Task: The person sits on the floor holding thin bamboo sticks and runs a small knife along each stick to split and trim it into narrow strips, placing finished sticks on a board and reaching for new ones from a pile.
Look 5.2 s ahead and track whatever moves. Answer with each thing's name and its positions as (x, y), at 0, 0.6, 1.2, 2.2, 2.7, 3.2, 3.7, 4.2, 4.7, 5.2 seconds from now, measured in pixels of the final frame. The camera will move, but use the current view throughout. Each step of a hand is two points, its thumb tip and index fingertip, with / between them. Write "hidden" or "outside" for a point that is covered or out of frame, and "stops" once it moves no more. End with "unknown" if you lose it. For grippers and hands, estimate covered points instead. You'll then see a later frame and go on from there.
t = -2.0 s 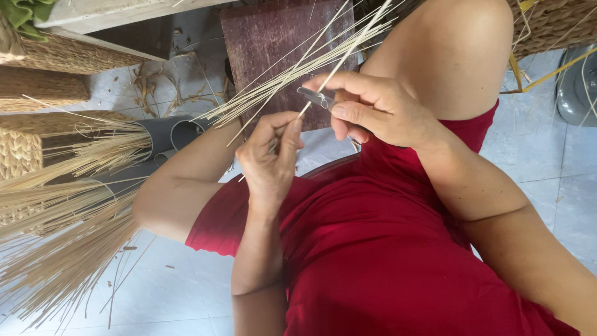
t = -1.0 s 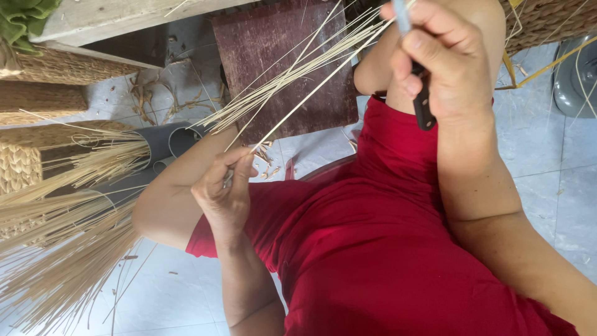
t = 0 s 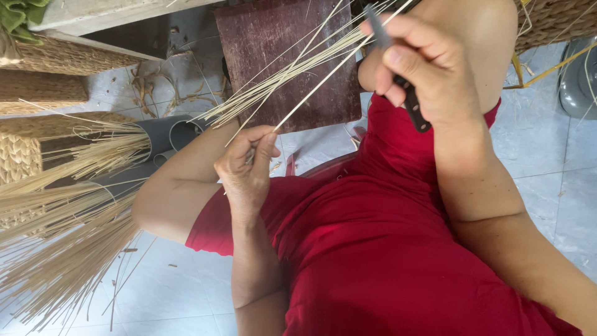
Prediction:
small black-handled knife: (398, 71) (374, 106) (371, 87) (363, 104) (410, 64) (413, 53) (362, 118) (349, 130) (421, 116) (412, 134)
thin bamboo stick: (315, 90) (173, 76) (293, 79) (320, 92) (305, 100) (269, 108) (293, 126) (293, 143) (270, 165) (272, 157)
left hand: (272, 135)/(271, 132) (221, 103)/(218, 94) (319, 113)/(321, 95) (293, 124)/(293, 118) (252, 154)/(251, 148) (257, 149)/(256, 140) (296, 130)/(292, 119) (299, 148)/(295, 133) (269, 173)/(267, 160) (273, 166)/(270, 156)
right hand: (393, 51)/(378, 36) (367, 96)/(342, 86) (359, 71)/(340, 49) (353, 88)/(329, 72) (410, 38)/(395, 23) (410, 31)/(396, 3) (345, 101)/(324, 88) (333, 118)/(319, 105) (387, 79)/(370, 63) (363, 107)/(346, 91)

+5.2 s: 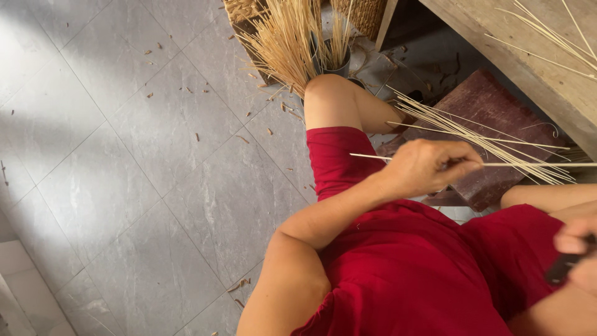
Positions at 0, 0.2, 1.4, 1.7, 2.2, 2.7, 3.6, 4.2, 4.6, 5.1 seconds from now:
small black-handled knife: (569, 261) (514, 222) (558, 230) (588, 285) (500, 235) (539, 233) (471, 217) (543, 239) outside (477, 216)
thin bamboo stick: (485, 164) (498, 182) (492, 184) (479, 178) (539, 190) (513, 195) (500, 195) (491, 195) (447, 160) (501, 194)
left hand: (478, 169)/(480, 163) (497, 187)/(499, 179) (479, 187)/(482, 184) (456, 175)/(457, 171) (479, 188)/(481, 183) (452, 187)/(456, 185) (456, 189)/(460, 186) (438, 186)/(441, 183) (406, 161)/(408, 160) (463, 191)/(467, 187)
right hand: (556, 211)/(558, 192) (520, 203)/(520, 187) (565, 212)/(563, 194) (580, 216)/(585, 194) (502, 214)/(500, 187) (548, 218)/(538, 196) (475, 211)/(474, 185) (554, 223)/(549, 199) outside (476, 212)/(477, 183)

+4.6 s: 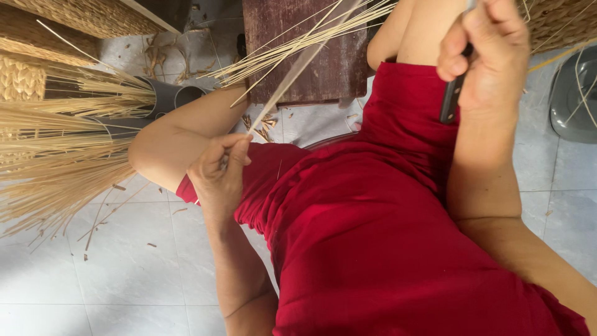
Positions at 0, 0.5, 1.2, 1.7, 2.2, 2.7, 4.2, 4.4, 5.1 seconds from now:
small black-handled knife: (460, 63) (333, 125) (346, 120) (400, 83) (361, 113) (408, 77) outside outside outside
thin bamboo stick: (278, 95) (328, 92) (330, 95) (325, 98) (333, 94) (323, 98) hidden outside outside
left hand: (246, 139)/(247, 136) (301, 120)/(300, 115) (303, 125)/(302, 120) (285, 135)/(284, 131) (292, 134)/(292, 131) (276, 142)/(274, 137) unknown
right hand: (469, 11)/(460, 12) (329, 122)/(306, 100) (341, 115)/(320, 98) (395, 65)/(376, 49) (355, 101)/(334, 81) (402, 56)/(386, 41) outside outside outside

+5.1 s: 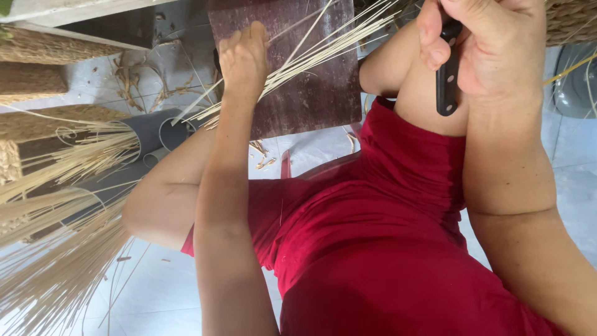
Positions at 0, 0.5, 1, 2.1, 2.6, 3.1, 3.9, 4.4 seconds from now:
small black-handled knife: (449, 47) (441, 52) (347, 88) (347, 97) (380, 87) (425, 52) (348, 94) (408, 69)
thin bamboo stick: (254, 50) (247, 81) (315, 80) (314, 87) (330, 80) (321, 85) stops
left hand: (266, 37)/(263, 36) (250, 74)/(248, 74) (300, 102)/(299, 97) (296, 113)/(297, 109) (296, 118)/(298, 114) (269, 134)/(271, 132) (300, 117)/(300, 113) (277, 133)/(277, 129)
right hand: outside/(448, 19) outside/(428, 18) (343, 85)/(320, 66) (347, 99)/(316, 70) (368, 74)/(343, 60) (423, 26)/(402, 9) (347, 90)/(321, 74) (400, 48)/(376, 29)

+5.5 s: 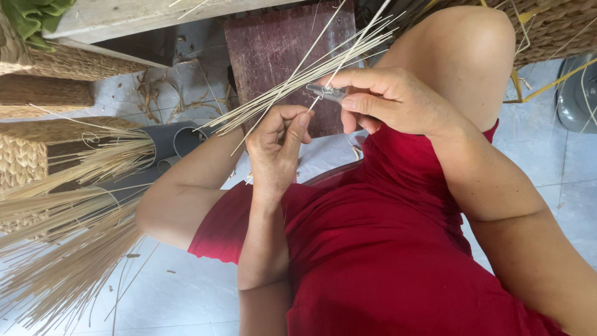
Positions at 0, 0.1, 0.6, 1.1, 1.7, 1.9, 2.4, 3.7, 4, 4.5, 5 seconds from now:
small black-handled knife: (349, 100) (356, 96) (386, 88) (425, 54) (386, 73) (363, 75) (364, 78) (378, 76) (373, 82) (369, 89) (441, 45)
thin bamboo stick: (323, 91) (327, 88) (327, 92) (305, 102) (225, 59) (317, 50) (164, 42) (328, 52) (333, 59) (331, 72) (291, 82)
left hand: (305, 116)/(306, 113) (305, 118)/(306, 115) (292, 132)/(293, 129) (261, 144)/(262, 141) (270, 112)/(267, 100) (330, 90)/(299, 60) (217, 65)/(203, 46) (296, 106)/(296, 88) (297, 94)/(297, 79) (298, 108)/(297, 103) (239, 137)/(238, 134)
right hand: (348, 100)/(321, 85) (354, 94)/(330, 77) (378, 77)/(355, 57) (419, 32)/(401, 18) (374, 57)/(369, 4) (362, 76)/(355, 12) (361, 79)/(342, 40) (368, 59)/(350, 35) (364, 65)/(345, 44) (359, 75)/(338, 60) (452, 1)/outside

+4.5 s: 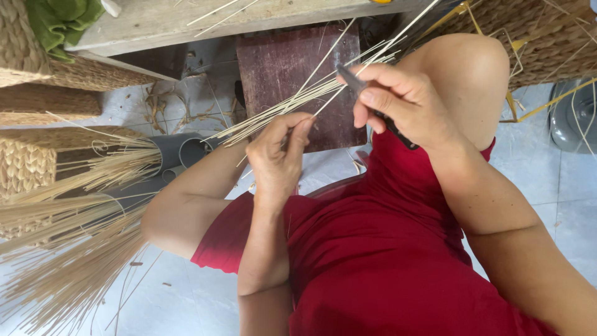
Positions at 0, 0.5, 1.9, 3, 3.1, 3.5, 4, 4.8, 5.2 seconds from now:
small black-handled knife: (375, 106) (441, 68) (358, 118) (390, 102) (385, 103) (367, 117) (372, 116) (395, 96) (401, 91)
thin bamboo stick: (340, 90) (301, 97) (337, 108) (319, 114) (321, 113) (331, 106) (333, 106) (328, 107) (318, 115)
left hand: (308, 122)/(307, 117) (250, 148)/(249, 145) (310, 137)/(310, 135) (277, 154)/(278, 152) (279, 154)/(280, 149) (307, 132)/(308, 124) (301, 136)/(300, 132) (288, 145)/(285, 142) (276, 152)/(273, 149)
right hand: (366, 93)/(347, 79) (452, 31)/(440, 21) (357, 113)/(337, 98) (385, 89)/(367, 61) (379, 91)/(359, 71) (362, 109)/(342, 89) (367, 103)/(346, 86) (389, 81)/(372, 65) (397, 72)/(381, 58)

